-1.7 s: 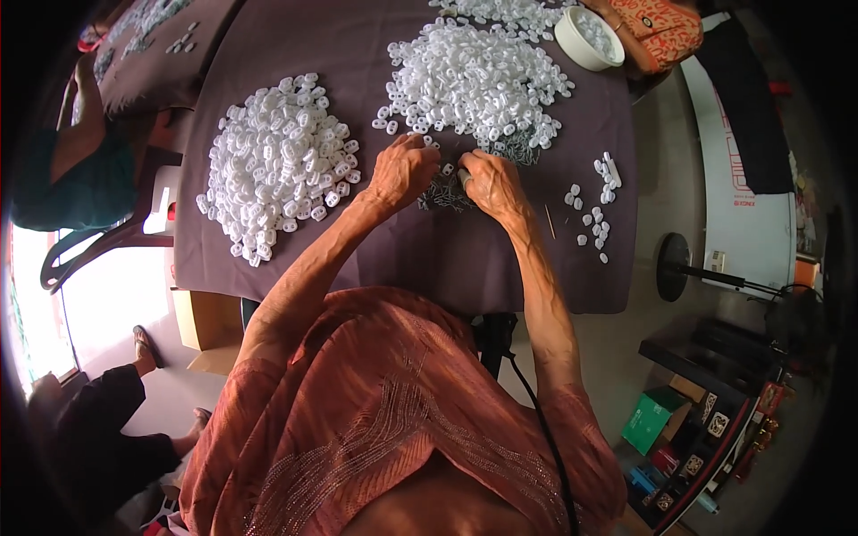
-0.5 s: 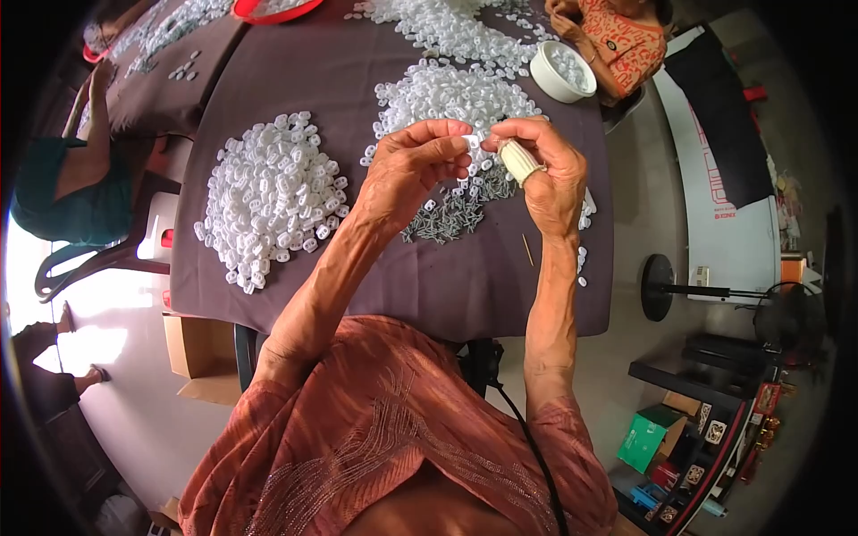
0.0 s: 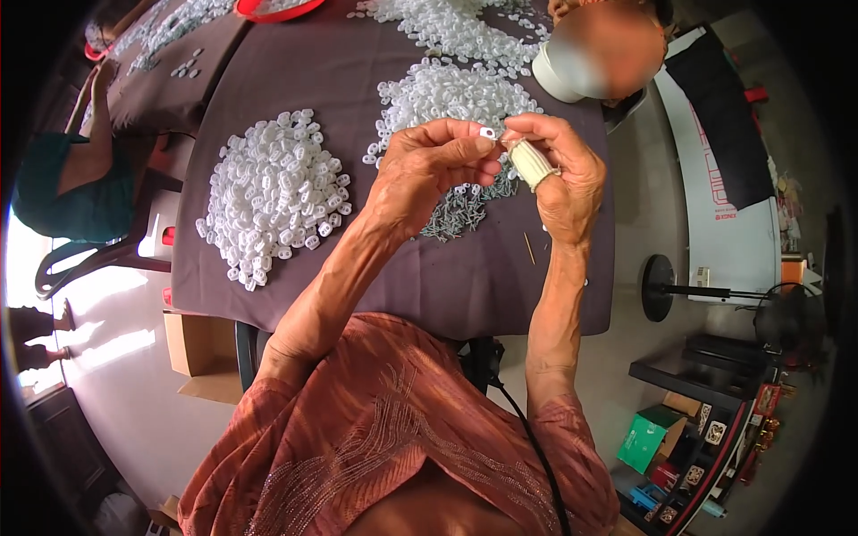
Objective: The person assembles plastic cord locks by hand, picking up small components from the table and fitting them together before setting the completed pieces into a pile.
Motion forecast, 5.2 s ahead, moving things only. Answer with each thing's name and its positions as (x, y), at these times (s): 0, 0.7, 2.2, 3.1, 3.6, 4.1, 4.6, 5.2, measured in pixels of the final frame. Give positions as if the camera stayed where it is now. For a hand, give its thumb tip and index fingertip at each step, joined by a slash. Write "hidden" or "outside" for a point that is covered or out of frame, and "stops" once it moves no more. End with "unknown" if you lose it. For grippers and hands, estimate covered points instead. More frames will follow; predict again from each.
white plastic cord lock plunger: (488, 133) (499, 142) (374, 77) (448, 114) (458, 118) (491, 133) (498, 133) (500, 130)
white plastic cord lock housing: hidden hidden hidden (470, 137) (478, 144) (524, 127) stops
left hand: (481, 140)/(487, 138) (495, 150)/(500, 148) (373, 81)/(379, 82) (452, 122)/(452, 122) (458, 126)/(459, 124) (493, 139)/(493, 139) (499, 140)/(499, 139) (501, 137)/(501, 137)
right hand: (532, 159)/(513, 121) (539, 167)/(520, 124) (426, 176)/(419, 173) (491, 159)/(485, 137) (496, 156)/(494, 139) (542, 138)/(535, 117) stops

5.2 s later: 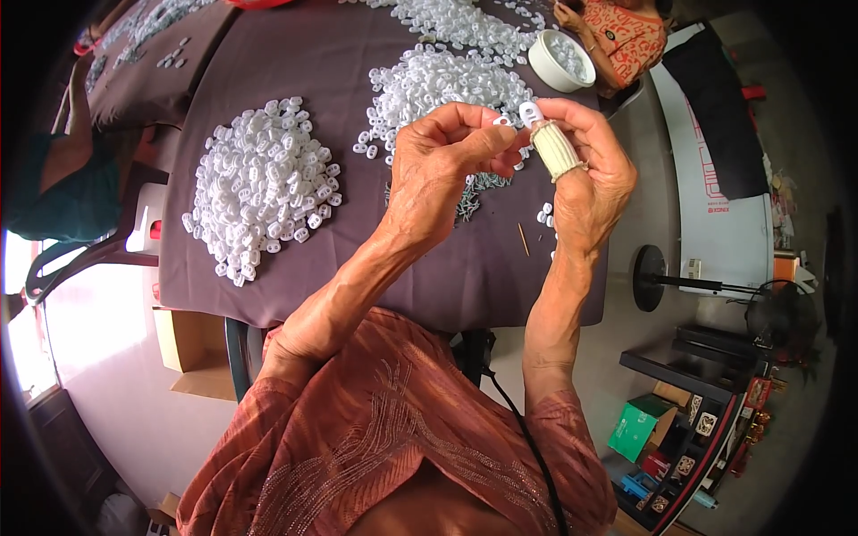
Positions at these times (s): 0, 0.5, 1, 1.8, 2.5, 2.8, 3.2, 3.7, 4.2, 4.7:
white plastic cord lock plunger: (503, 122) (508, 123) (514, 128) (513, 123) (510, 141) (513, 144) hidden hidden hidden hidden
white plastic cord lock housing: (530, 113) (522, 119) (526, 125) (523, 133) (523, 141) (522, 146) (521, 149) stops
left hand: (504, 130)/(503, 129) (512, 132)/(513, 132) (517, 137)/(517, 134) (497, 121)/(509, 133) (506, 125)/(511, 134) (505, 130)/(509, 137) (508, 134)/(511, 140) (507, 135)/(513, 143) (507, 142)/(513, 152) (506, 144)/(512, 153)
right hand: (544, 132)/(544, 107) (541, 140)/(539, 113) (545, 147)/(539, 119) (523, 154)/(528, 112) (526, 162)/(528, 120) (523, 165)/(525, 127) (525, 166)/(525, 133) (521, 164)/(525, 134) (532, 170)/(527, 142) (528, 169)/(526, 145)

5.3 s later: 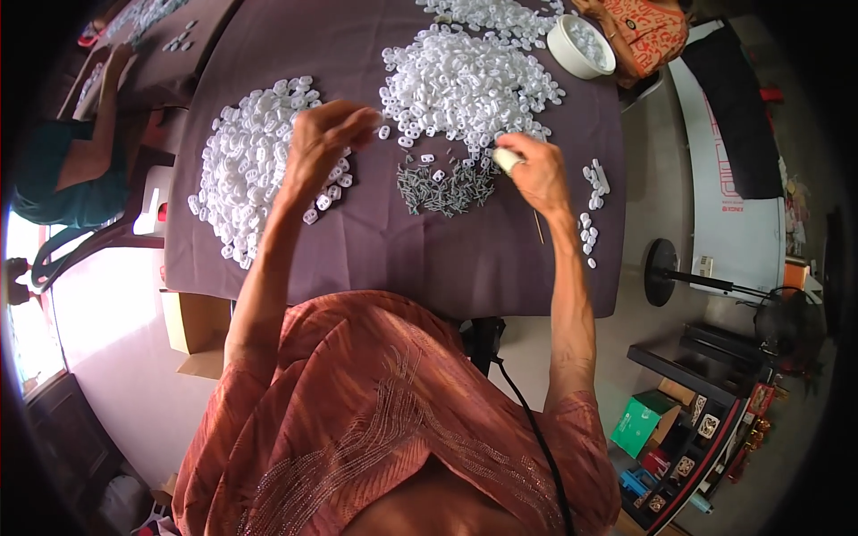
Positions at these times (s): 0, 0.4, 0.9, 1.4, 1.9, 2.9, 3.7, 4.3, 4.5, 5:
white plastic cord lock plunger: hidden hidden hidden (435, 132) (448, 136) (477, 118) (511, 118) (520, 139) (522, 141) (518, 131)
left hand: (370, 114)/(374, 118) (307, 139)/(303, 132) (447, 128)/(451, 135) (431, 132)/(435, 133) (444, 138)/(447, 137) (464, 114)/(472, 109) (496, 112)/(501, 106) (510, 129)/(515, 119) (515, 132)/(519, 122) (510, 122)/(515, 115)
right hand: (507, 153)/(501, 138) (461, 136)/(459, 135) (468, 143)/(462, 133) (453, 149)/(454, 146) (470, 146)/(466, 141) (515, 136)/(497, 118) (547, 129)/(532, 91) (542, 143)/(531, 99) (544, 143)/(530, 104) (548, 134)/(533, 100)

